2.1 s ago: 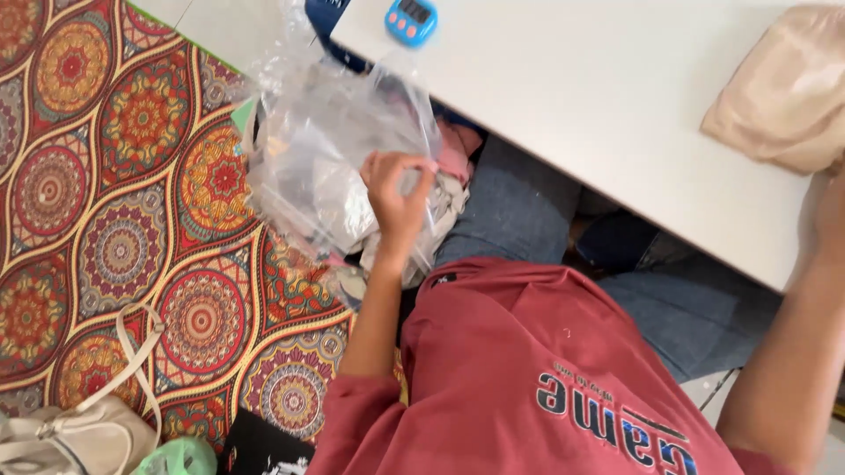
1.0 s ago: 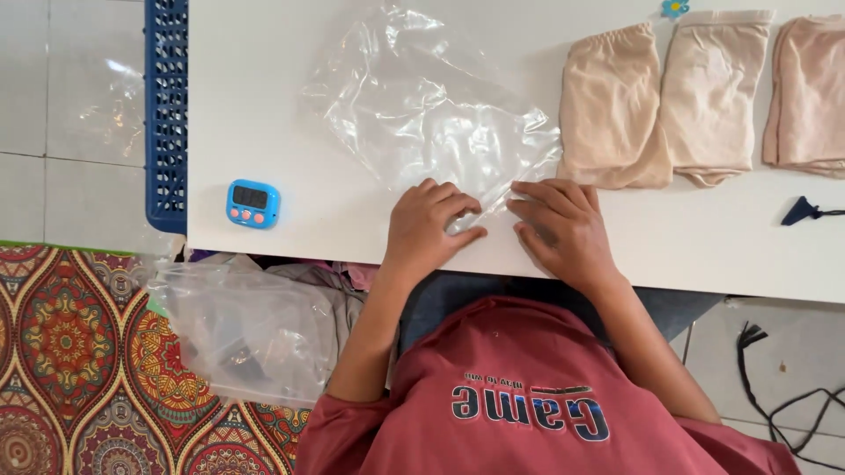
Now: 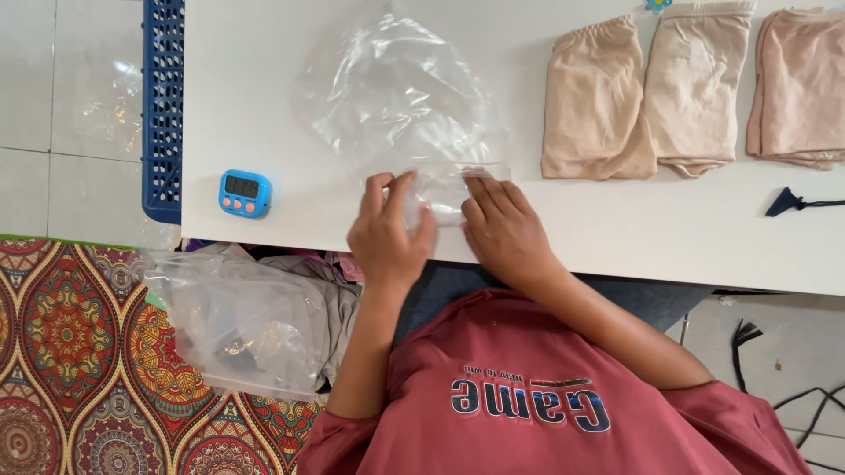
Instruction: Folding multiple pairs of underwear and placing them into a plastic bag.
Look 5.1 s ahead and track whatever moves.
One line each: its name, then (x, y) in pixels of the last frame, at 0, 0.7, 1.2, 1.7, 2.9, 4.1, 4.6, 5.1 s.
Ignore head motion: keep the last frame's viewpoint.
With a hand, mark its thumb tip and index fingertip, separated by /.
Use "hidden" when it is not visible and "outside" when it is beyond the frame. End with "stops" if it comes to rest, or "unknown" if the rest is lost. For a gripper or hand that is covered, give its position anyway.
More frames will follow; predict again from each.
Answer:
clear plastic zip bag: (412, 119) (430, 129) (436, 146) (423, 142) (365, 102) (371, 153) (366, 139) (395, 103)
folded cream underwear: (696, 90) (696, 90) (696, 90) (696, 90) (740, 87) (489, 178) (488, 179) (474, 166)
left hand: (424, 204)/(415, 178) (420, 246)/(472, 214) (420, 272)/(472, 237) (426, 285)/(471, 238) (413, 202)/(427, 145) (469, 233)/(486, 175) (453, 235)/(462, 170) (402, 215)/(415, 214)
right hand: (461, 211)/(471, 209) (475, 59)/(470, 67) (464, 11)/(449, 18) (332, 174)/(306, 127) (764, 69)/(800, 12) (502, 189)/(504, 116) (486, 226)/(470, 211) (453, 219)/(455, 174)

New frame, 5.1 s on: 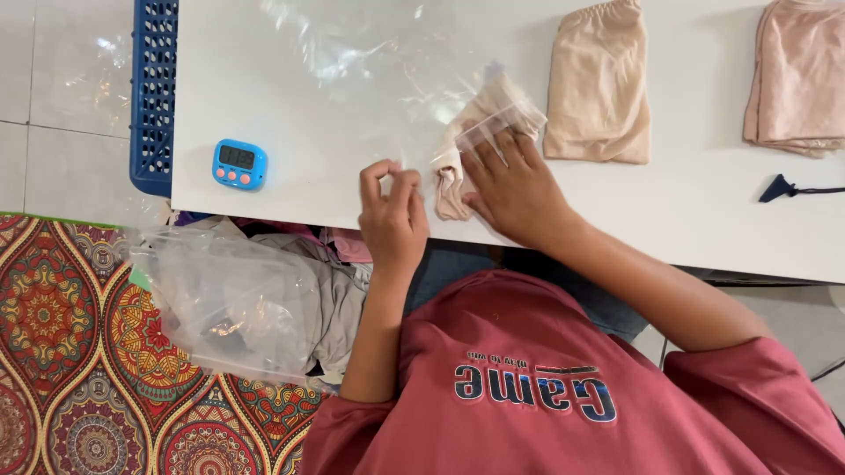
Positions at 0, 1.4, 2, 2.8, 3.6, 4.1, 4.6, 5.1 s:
clear plastic zip bag: (403, 73) (421, 69) (417, 89) (426, 98) (431, 49) (433, 45) (435, 54) (434, 67)
folded cream underwear: (482, 139) (428, 111) (403, 72) (372, 39) (378, 17) stops
folded dusty pink underwear: (797, 77) (797, 77) (797, 77) (797, 77) (797, 77) (789, 83) (630, 169) (489, 109)
left hand: (406, 189)/(419, 189) (419, 200)/(472, 137) (419, 213)/(500, 172) (413, 223)/(459, 167) (439, 173)/(480, 128) (442, 173)/(476, 124) (449, 177)/(478, 122) (468, 185)/(498, 136)
right hand: (457, 195)/(460, 149) (378, 126)/(401, 87) (368, 133)/(351, 79) (361, 119)/(350, 48) (770, 59)/(774, 44) (796, 83)/(842, 80) (661, 154)/(672, 90) (510, 141)/(517, 78)

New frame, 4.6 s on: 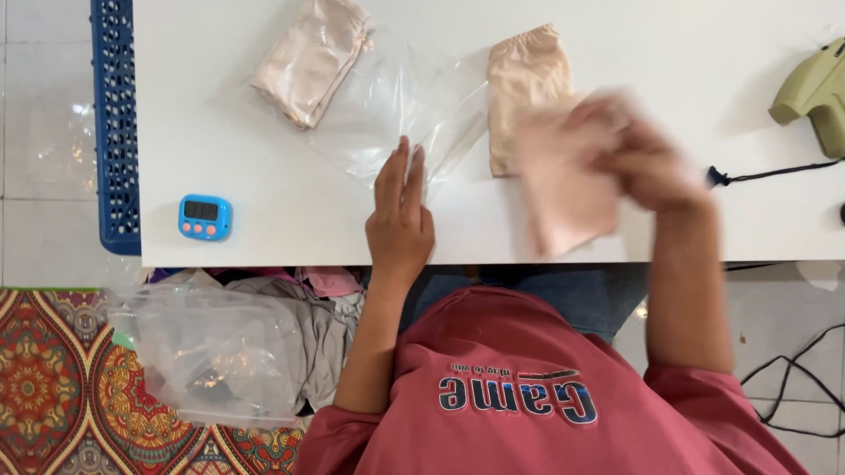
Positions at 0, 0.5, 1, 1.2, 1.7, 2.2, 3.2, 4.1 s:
clear plastic zip bag: (374, 95) (375, 107) (376, 112) (376, 114) (378, 114) (381, 112) (374, 98) (370, 103)
folded dusty pink underwear: (568, 178) (436, 136) (432, 140) (397, 122) (376, 108) (379, 110) (372, 96) (372, 96)
folded peach-beige underwear: (531, 92) (531, 92) (531, 92) (531, 92) (531, 92) (531, 92) (535, 124) (475, 147)
left hand: (405, 204)/(422, 151) (424, 210)/(442, 162) (423, 213)/(446, 159) (425, 219)/(459, 166) (408, 227)/(458, 170) (412, 228)/(457, 171) (418, 204)/(448, 140) (433, 200)/(453, 139)
right hand: (593, 161)/(591, 103) (461, 164)/(458, 105) (441, 187)/(435, 173) (388, 174)/(377, 132) (367, 191)/(335, 132) (365, 191)/(332, 146) (546, 110)/(551, 76) (508, 150)/(504, 126)

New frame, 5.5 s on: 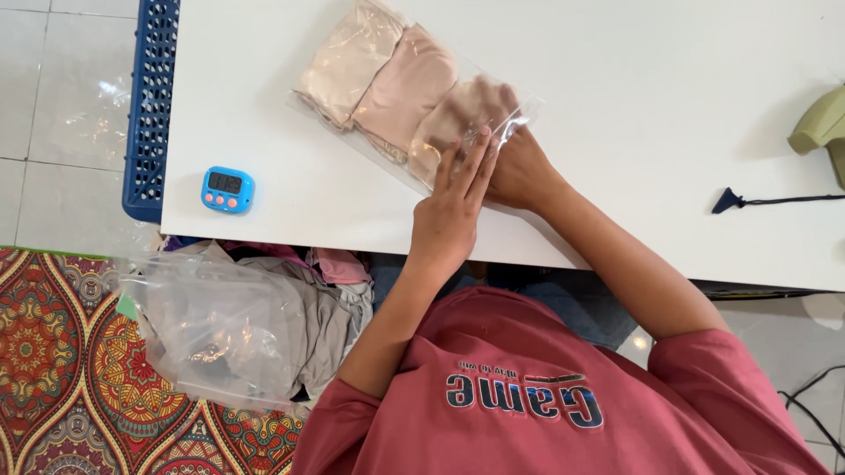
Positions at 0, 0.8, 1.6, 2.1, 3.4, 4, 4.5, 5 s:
folded peach-beige underwear: (458, 132) (461, 119) (468, 117) (468, 115) (466, 115) (457, 113) (451, 115) (442, 123)
left hand: (451, 203)/(499, 142) (453, 171)/(436, 120) (459, 173)/(447, 122) (464, 172)/(459, 123) (484, 163)/(466, 119) (468, 176)/(455, 131) (452, 177)/(446, 138) (423, 184)/(443, 173)
right hand: (442, 172)/(434, 124) (469, 87)/(476, 87) (508, 118)/(491, 90) (500, 99)/(484, 75) (471, 138)/(469, 91) (479, 148)/(460, 116) (491, 136)/(460, 109) (491, 123)/(491, 131)

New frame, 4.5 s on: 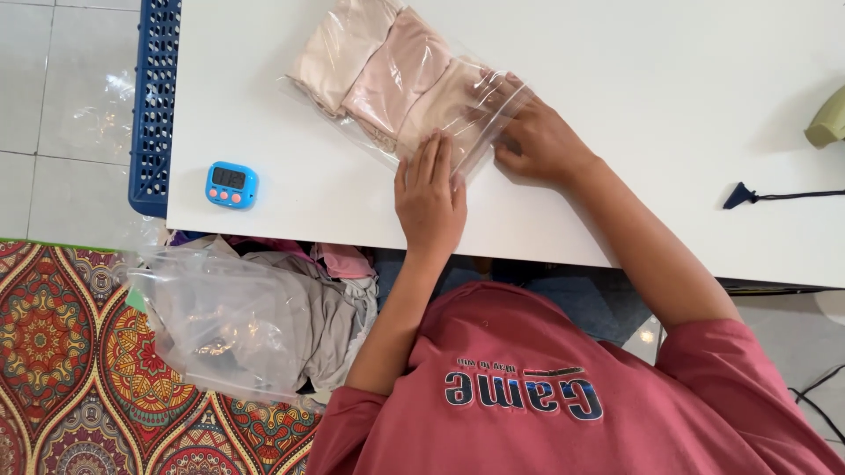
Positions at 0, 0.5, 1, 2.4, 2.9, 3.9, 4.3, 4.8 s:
clear plastic zip bag: (403, 82) (401, 86) (405, 89) (529, 184) (532, 178) (530, 184) (530, 178) (533, 128)
folded cream underwear: (342, 50) (342, 51) (342, 51) (506, 255) (512, 255) (509, 260) (497, 257) (518, 211)
folded dusty pink underwear: (397, 75) (396, 80) (396, 81) (542, 195) (548, 193) (543, 201) (528, 192) (533, 145)
folded peach-beige underwear: (453, 112) (444, 120) (448, 120) (558, 124) (565, 120) (564, 135) (556, 125) (557, 67)
left hand: (454, 174)/(448, 135) (425, 181)/(444, 171) (438, 174)/(445, 172) (562, 165)/(550, 91) (564, 165)/(552, 92) (560, 170)/(550, 101) (548, 146)/(549, 96) (567, 96)/(547, 40)
right hand: (494, 133)/(462, 106) (493, 120)/(494, 128) (509, 131)/(494, 129) (578, 78)/(556, 61) (572, 69)/(554, 25) (599, 69)/(592, 38) (492, 182)/(550, 129) (507, 151)/(563, 85)

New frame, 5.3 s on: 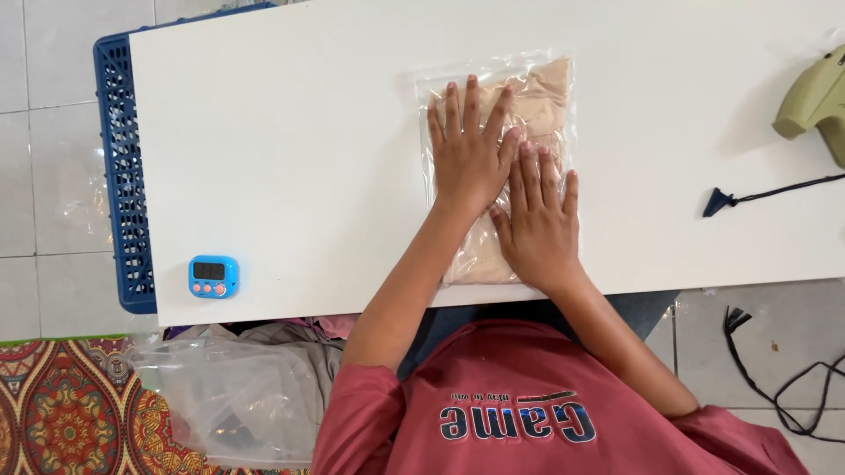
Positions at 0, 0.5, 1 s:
folded cream underwear: (491, 253) (510, 246) (516, 246)
folded dusty pink underwear: (504, 185) (508, 182) (519, 174)
right hand: (500, 206)/(514, 156) (513, 122)/(524, 79) (545, 64)/(536, 55)

